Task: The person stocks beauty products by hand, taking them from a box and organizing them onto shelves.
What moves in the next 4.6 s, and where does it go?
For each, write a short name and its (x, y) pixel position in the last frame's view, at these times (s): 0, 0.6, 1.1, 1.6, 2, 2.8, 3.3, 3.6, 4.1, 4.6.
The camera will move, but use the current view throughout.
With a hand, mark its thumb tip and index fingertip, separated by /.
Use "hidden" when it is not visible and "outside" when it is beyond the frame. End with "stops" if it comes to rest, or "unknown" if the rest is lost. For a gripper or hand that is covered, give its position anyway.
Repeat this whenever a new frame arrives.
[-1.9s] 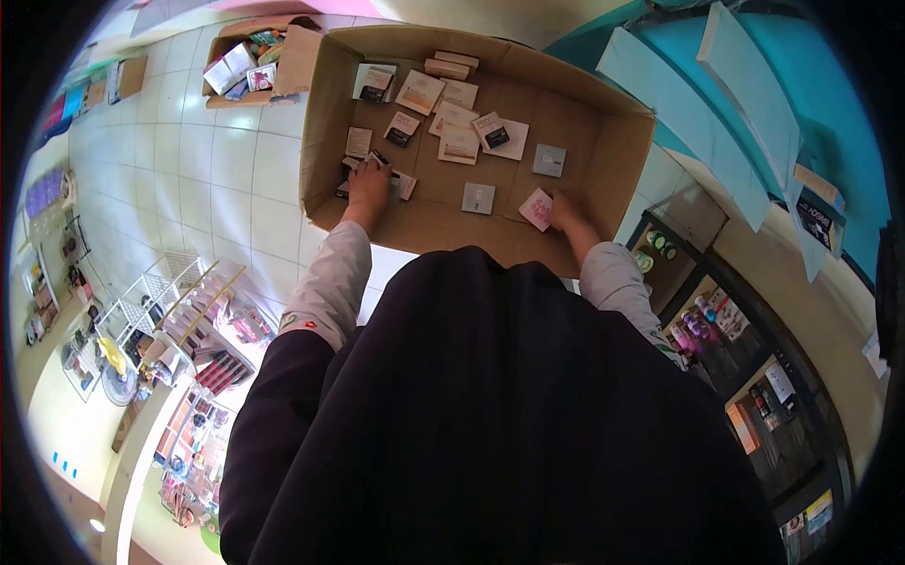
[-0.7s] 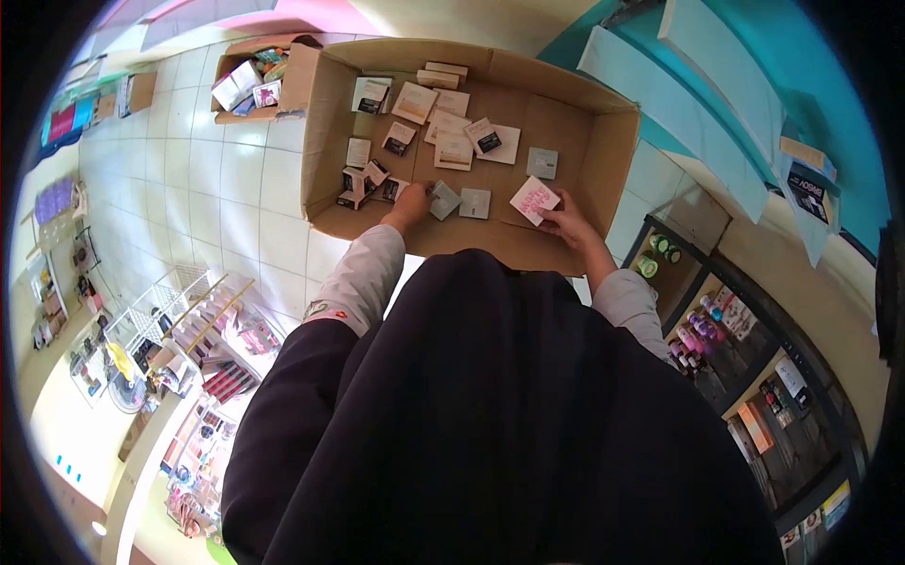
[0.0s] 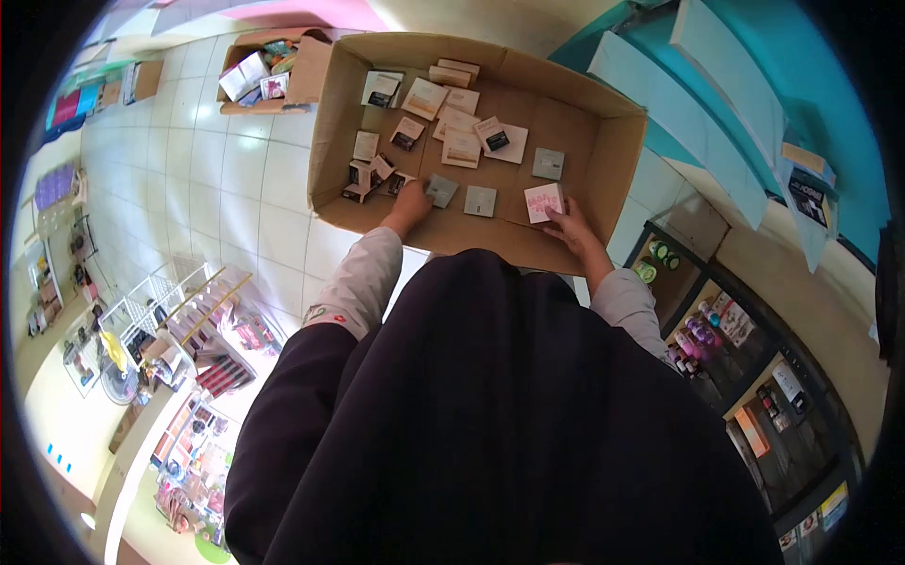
pink and white product box: (544, 203) (581, 216) (651, 231) (738, 248) (750, 241) (797, 133) (787, 120) (777, 105) (790, 115) (794, 118)
flat grey square box: (441, 191) hidden hidden (427, 165) stops
black box with gold edge: (807, 199) (807, 199) (807, 199) (807, 199) (810, 201) (826, 233) (820, 211) (819, 209) (825, 220) (828, 224)
left hand: (433, 195)/(428, 179) (576, 224)/(583, 183) (664, 201)/(665, 194) (787, 214)/(773, 186) (784, 211)/(766, 209) (805, 139)/(798, 110) (797, 125)/(791, 92) (784, 116)/(782, 63) (788, 140)/(796, 69) (791, 145)/(802, 77)
right hand: (545, 210)/(556, 197) (581, 238)/(586, 202) (762, 281)/(769, 268) (817, 246)/(827, 241) (827, 255)/(845, 255) (837, 261)/(845, 252) (832, 234)/(838, 221) (830, 230)/(837, 218) (822, 237)/(842, 226) (825, 232)/(845, 225)

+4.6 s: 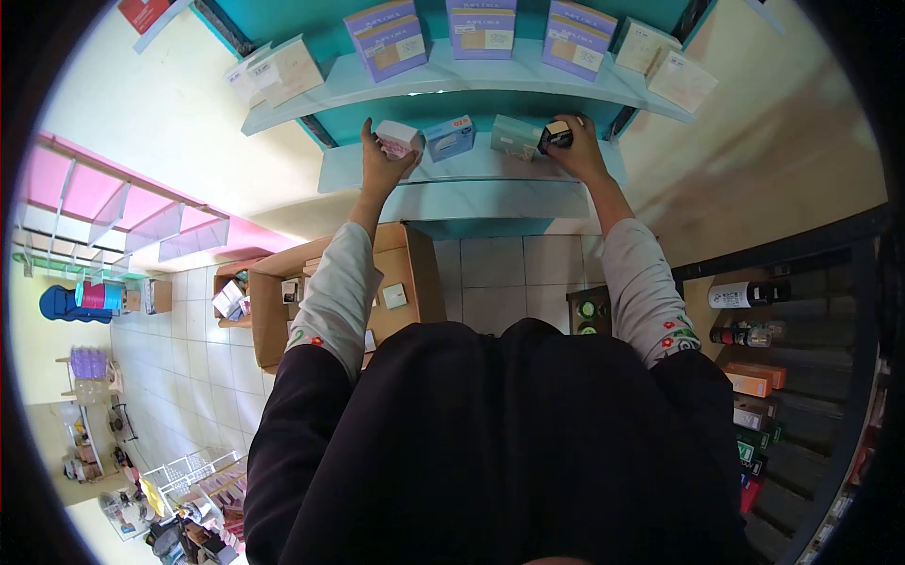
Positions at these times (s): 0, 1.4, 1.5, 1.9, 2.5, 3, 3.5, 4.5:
left hand: (415, 153)/(369, 120) (421, 164)/(364, 130) (416, 166)/(357, 135) (366, 283)/(314, 268) (296, 341)/(257, 333) (283, 333)/(250, 318) (298, 237)/(272, 208) (450, 126)/(450, 120)
right hand: (547, 147)/(558, 115) (548, 156)/(600, 126) (555, 158)/(603, 131) (547, 260)/(563, 241) (400, 293)/(395, 275) (417, 312)/(413, 292) (567, 209)/(581, 189) (506, 138)/(503, 117)

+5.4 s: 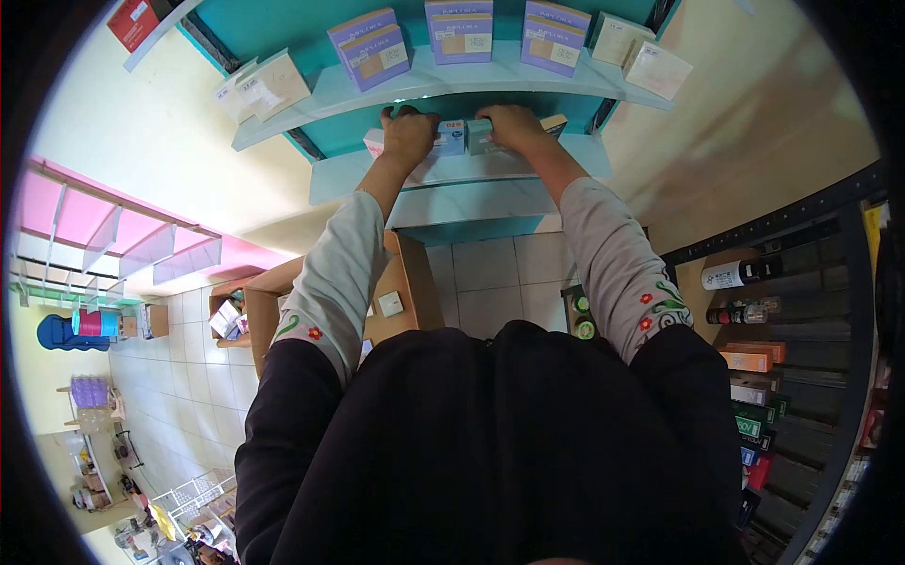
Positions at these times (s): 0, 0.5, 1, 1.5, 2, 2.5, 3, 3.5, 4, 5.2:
pink and white product box: (375, 141) (375, 141) (375, 141) (375, 141) (375, 141) (375, 141) (375, 141) (387, 145) (397, 139) (397, 138)
black box with gold edge: (554, 124) (554, 124) (554, 124) (554, 124) (554, 124) (554, 124) (554, 124) (544, 134) (541, 136) (529, 129)
left hand: (433, 133)/(436, 125) (431, 126)/(441, 120) (428, 127)/(440, 120) (427, 127)/(440, 120) (429, 130)/(442, 125) (430, 128)/(445, 122) (419, 128)/(435, 109) (395, 159)/(371, 125) (397, 152)/(377, 137) (396, 150)/(377, 132)
right hand: (490, 137)/(479, 120) (493, 132)/(474, 118) (494, 133)/(475, 117) (495, 138)/(475, 122) (495, 142)/(475, 124) (493, 141)/(472, 124) (522, 122)/(501, 99) (553, 134)/(555, 117) (546, 137)/(556, 126) (536, 131)/(541, 117)

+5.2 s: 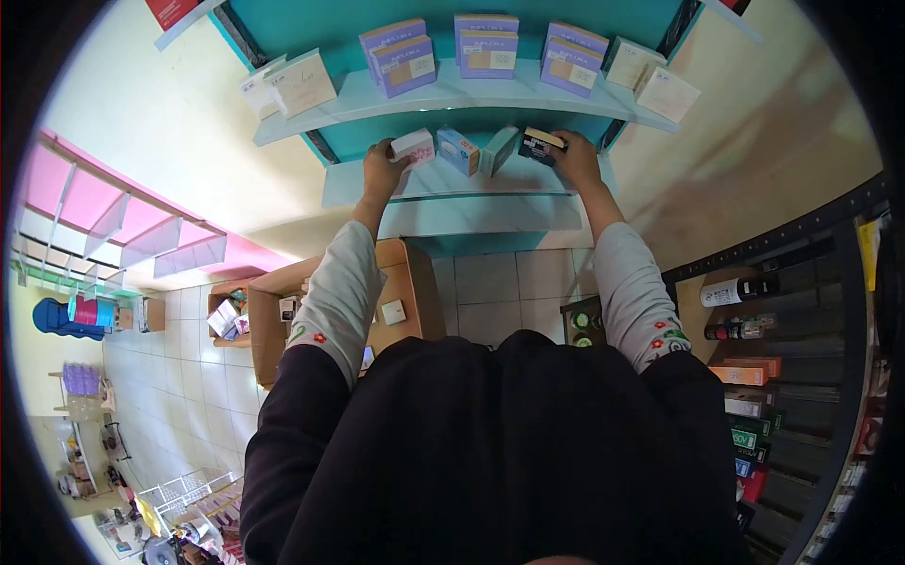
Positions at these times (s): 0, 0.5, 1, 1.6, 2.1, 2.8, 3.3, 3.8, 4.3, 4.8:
small peach and black carton: hidden hidden (349, 312) (349, 312) (349, 312) (348, 311) (331, 271) (372, 208) stops
small peach and black carton: (287, 309) (287, 309) (287, 309) (287, 309) (289, 310) (324, 345) (321, 355) (326, 358) (327, 332) (332, 297)
left hand: (412, 159)/(394, 140) (406, 164)/(384, 145) (334, 337)/(338, 351) (291, 342)/(278, 334) (296, 317)/(282, 310) (331, 352)/(321, 341) (331, 359)/(319, 349) (337, 362)/(324, 352) (334, 335)/(324, 325) (336, 308)/(325, 295)
right hand: (549, 148)/(553, 135) (556, 154)/(567, 129) (453, 280)/(461, 287) (352, 325)/(343, 316) (375, 344)/(371, 333) (352, 317)/(357, 301) (337, 278)/(340, 267) (378, 212)/(379, 199) (385, 223)/(389, 209) (328, 313)/(337, 283)

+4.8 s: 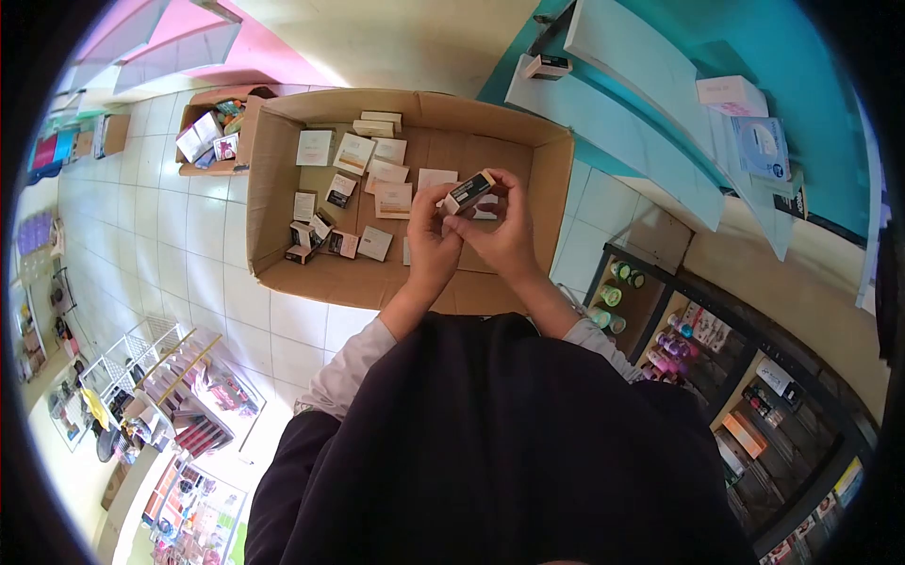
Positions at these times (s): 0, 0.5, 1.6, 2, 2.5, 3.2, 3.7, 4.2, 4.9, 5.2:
small peach and black carton: (468, 194) (567, 100) (553, 92) stops
small peach and black carton: (341, 189) (341, 189) (341, 189) (341, 189) (383, 195) (432, 212) (436, 221) (450, 236) (444, 245) (442, 246)
small peach and black carton: (301, 236) (301, 236) (301, 236) (301, 236) (301, 236) hidden hidden (350, 231) (426, 250) (431, 248)
left hand: (466, 214)/(457, 188) (448, 232)/(421, 199) (342, 228)/(327, 210) (349, 204)/(329, 181) (397, 212)/(362, 190) (330, 225)/(319, 202) (309, 231)/(304, 220) (349, 216)/(341, 217) (401, 232)/(413, 239) (404, 246)/(400, 237)
right hand: (451, 221)/(488, 173) (544, 103)/(585, 96) (469, 202)/(479, 195) (445, 220)/(453, 210) (394, 213)/(408, 180) (428, 219)/(441, 189) (432, 229)/(445, 198) (441, 237)/(450, 210) (422, 263)/(438, 233) (421, 268)/(434, 235)

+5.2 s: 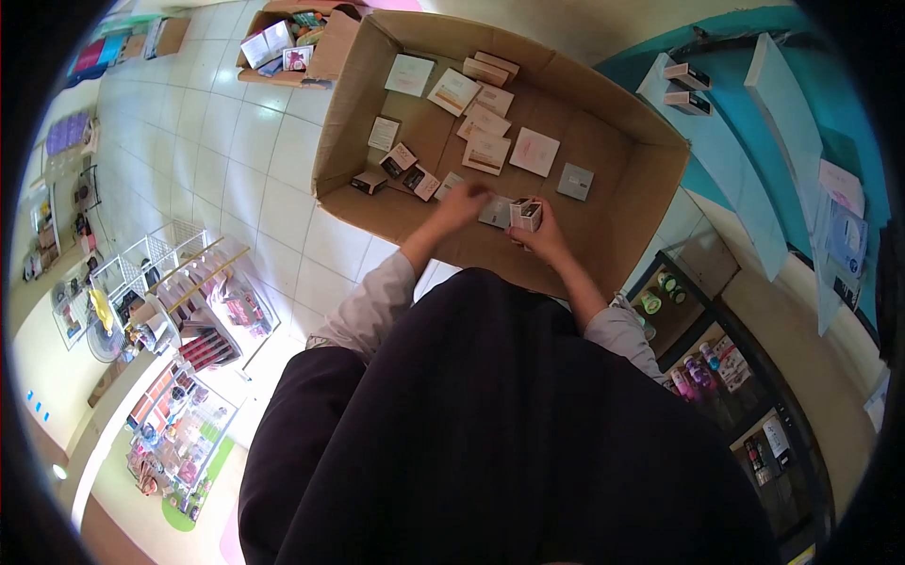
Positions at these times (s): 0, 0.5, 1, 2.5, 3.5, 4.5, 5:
small peach and black carton: (532, 215) (552, 212) (575, 207) (566, 216) (587, 226) (571, 223) (564, 220)
small peach and black carton: (520, 213) (542, 207) (566, 201) (557, 213) (569, 215) (555, 214) (539, 207)
small peach and black carton: (397, 160) (414, 161) (443, 165) (548, 216) (565, 206) (546, 205) (528, 210)
small peach and black carton: (420, 182) (420, 182) (420, 182) (458, 192) (542, 198) (519, 210) (511, 208)
left hand: (492, 203)/(488, 192) (428, 197)/(401, 144) (447, 179)/(433, 158) (455, 193)/(461, 173) (542, 244)/(537, 171) (537, 236)/(529, 186) (543, 236)/(527, 186)
right hand: (506, 232)/(525, 200) (525, 224)/(550, 194) (552, 216)/(581, 190) (542, 223)/(565, 202) (550, 233)/(578, 186) (533, 239)/(559, 192) (546, 221)/(549, 189)

